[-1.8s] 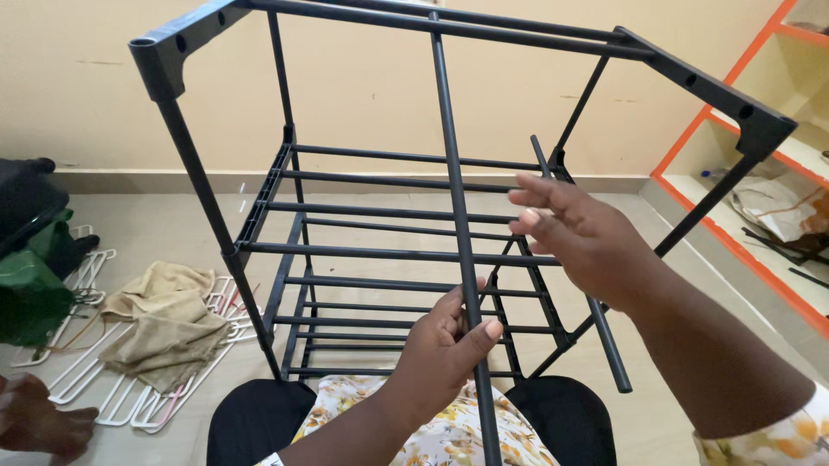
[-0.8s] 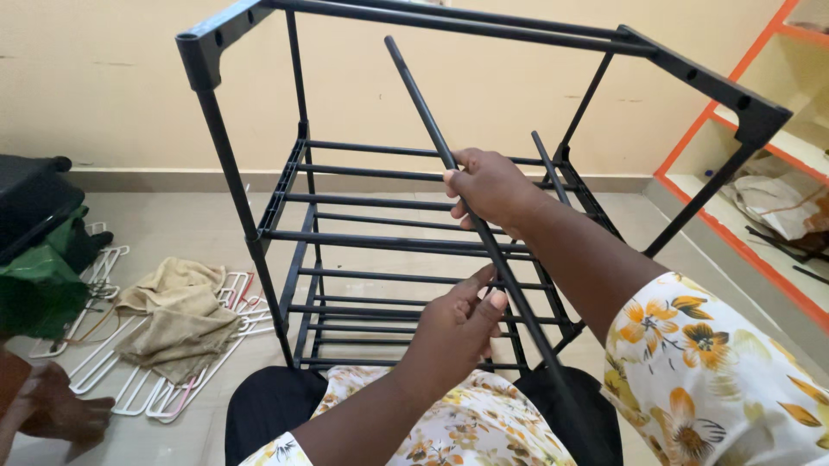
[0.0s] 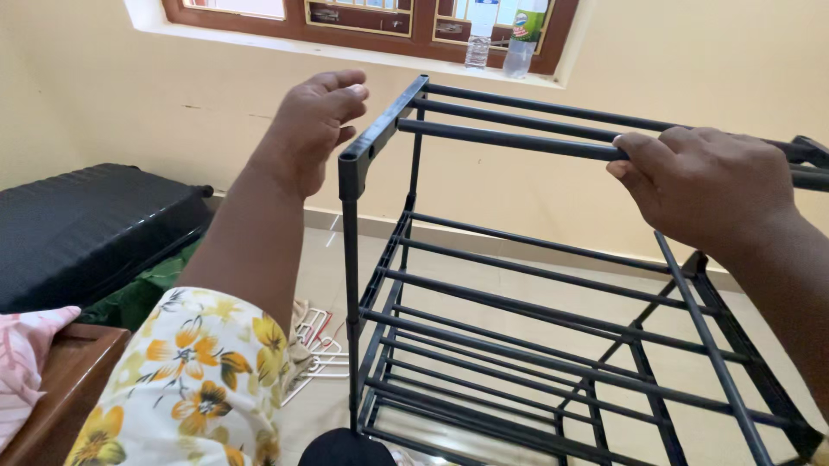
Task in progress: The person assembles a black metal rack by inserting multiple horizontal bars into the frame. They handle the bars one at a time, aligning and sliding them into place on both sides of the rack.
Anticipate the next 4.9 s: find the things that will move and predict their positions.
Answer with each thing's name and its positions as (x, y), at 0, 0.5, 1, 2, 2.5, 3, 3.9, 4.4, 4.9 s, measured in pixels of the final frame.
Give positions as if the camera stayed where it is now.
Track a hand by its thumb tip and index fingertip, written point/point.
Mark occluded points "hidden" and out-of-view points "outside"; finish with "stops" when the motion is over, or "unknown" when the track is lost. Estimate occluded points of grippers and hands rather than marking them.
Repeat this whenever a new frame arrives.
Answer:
black metal bar: (635, 154) (604, 149) (596, 149) (571, 160) (567, 160) (642, 184) (605, 184) (572, 189) (561, 186)
left hand: (361, 88)/(365, 75) (398, 93)/(404, 74) (399, 115)/(405, 87) (405, 106)/(408, 79) (413, 112)/(411, 76) (400, 139)/(411, 128) (780, 230)/(744, 215) outside outside
right hand: (616, 169)/(634, 143) (596, 160)/(613, 143) (573, 161)/(589, 135) (444, 162)/(473, 150) (445, 156)/(473, 162) (462, 168)/(476, 161) outside outside outside

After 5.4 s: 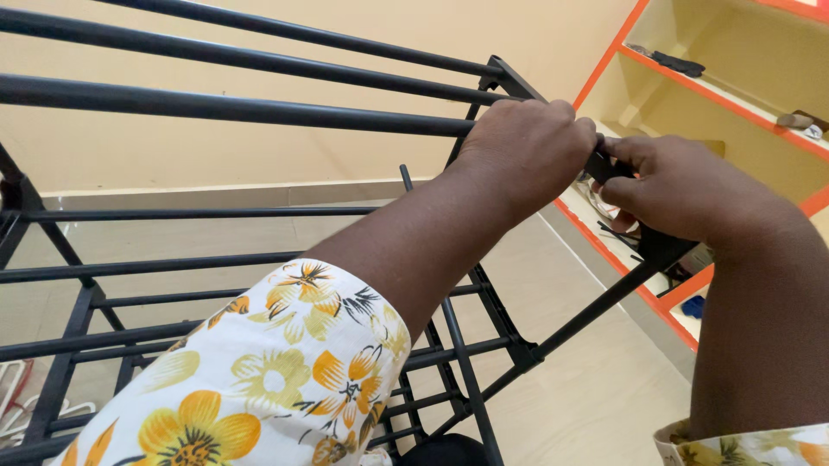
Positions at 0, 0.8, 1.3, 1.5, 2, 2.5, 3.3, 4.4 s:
black metal bar: (246, 110) (258, 135) (282, 135) (287, 135) (276, 132) (264, 131) (255, 122) (300, 126)
left hand: (563, 152)/(560, 141) (554, 193)/(554, 186) (548, 188)/(551, 173) (550, 189)/(554, 174) (560, 196)/(555, 181) (556, 185)/(558, 166) (532, 154)/(540, 137) (526, 150)/(520, 147)
right hand: (595, 184)/(602, 178) (598, 196)/(608, 146) (595, 194)/(596, 142) (600, 199)/(593, 144) (561, 212)/(592, 159) (571, 216)/(587, 149) (599, 202)/(587, 142) (575, 177)/(567, 183)

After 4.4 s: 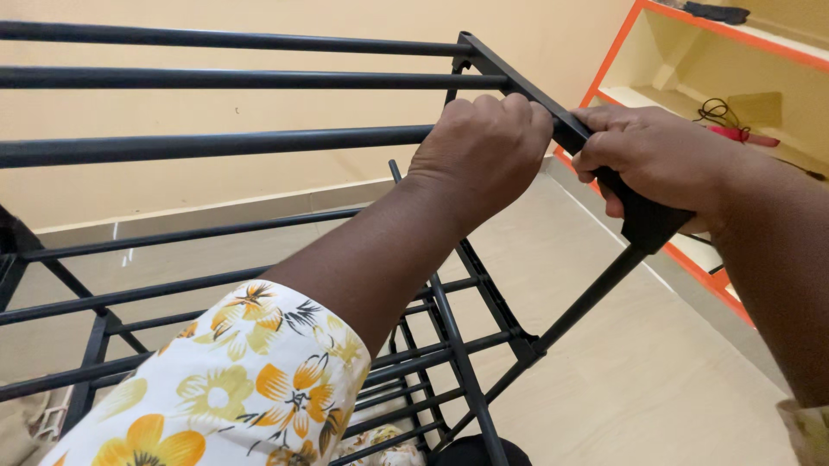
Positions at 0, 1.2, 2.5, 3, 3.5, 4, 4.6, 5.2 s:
black metal bar: (253, 142) (204, 105) stops
black metal bar: (440, 298) (440, 298) outside outside outside (101, 458) outside (5, 161)
left hand: (517, 133)/(510, 130) (512, 298)/(526, 268) outside outside outside unknown
right hand: (576, 157)/(569, 165) (577, 115)/(588, 89) outside outside outside (89, 448)/(123, 381) outside outside

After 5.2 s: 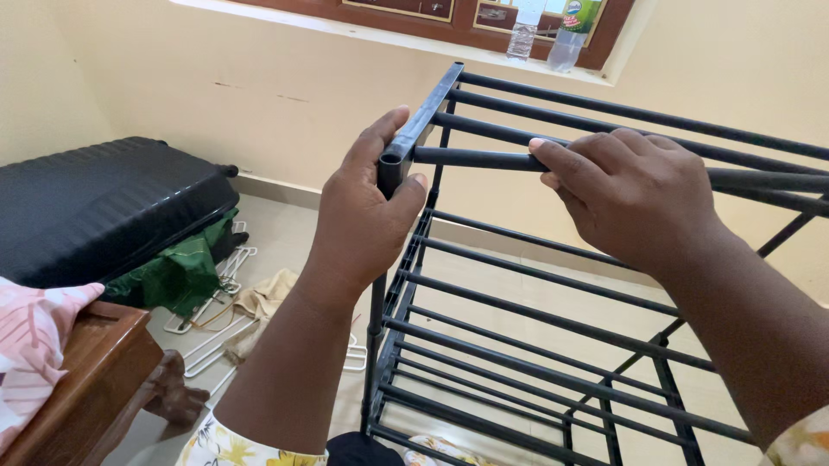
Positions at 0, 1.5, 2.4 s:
black metal bar: (648, 171) (631, 177) (657, 202)
left hand: (415, 180)/(399, 113) (423, 197)/(424, 151) (416, 205)/(415, 144)
right hand: (546, 176)/(539, 149) (545, 183)/(542, 158) (534, 193)/(542, 185)

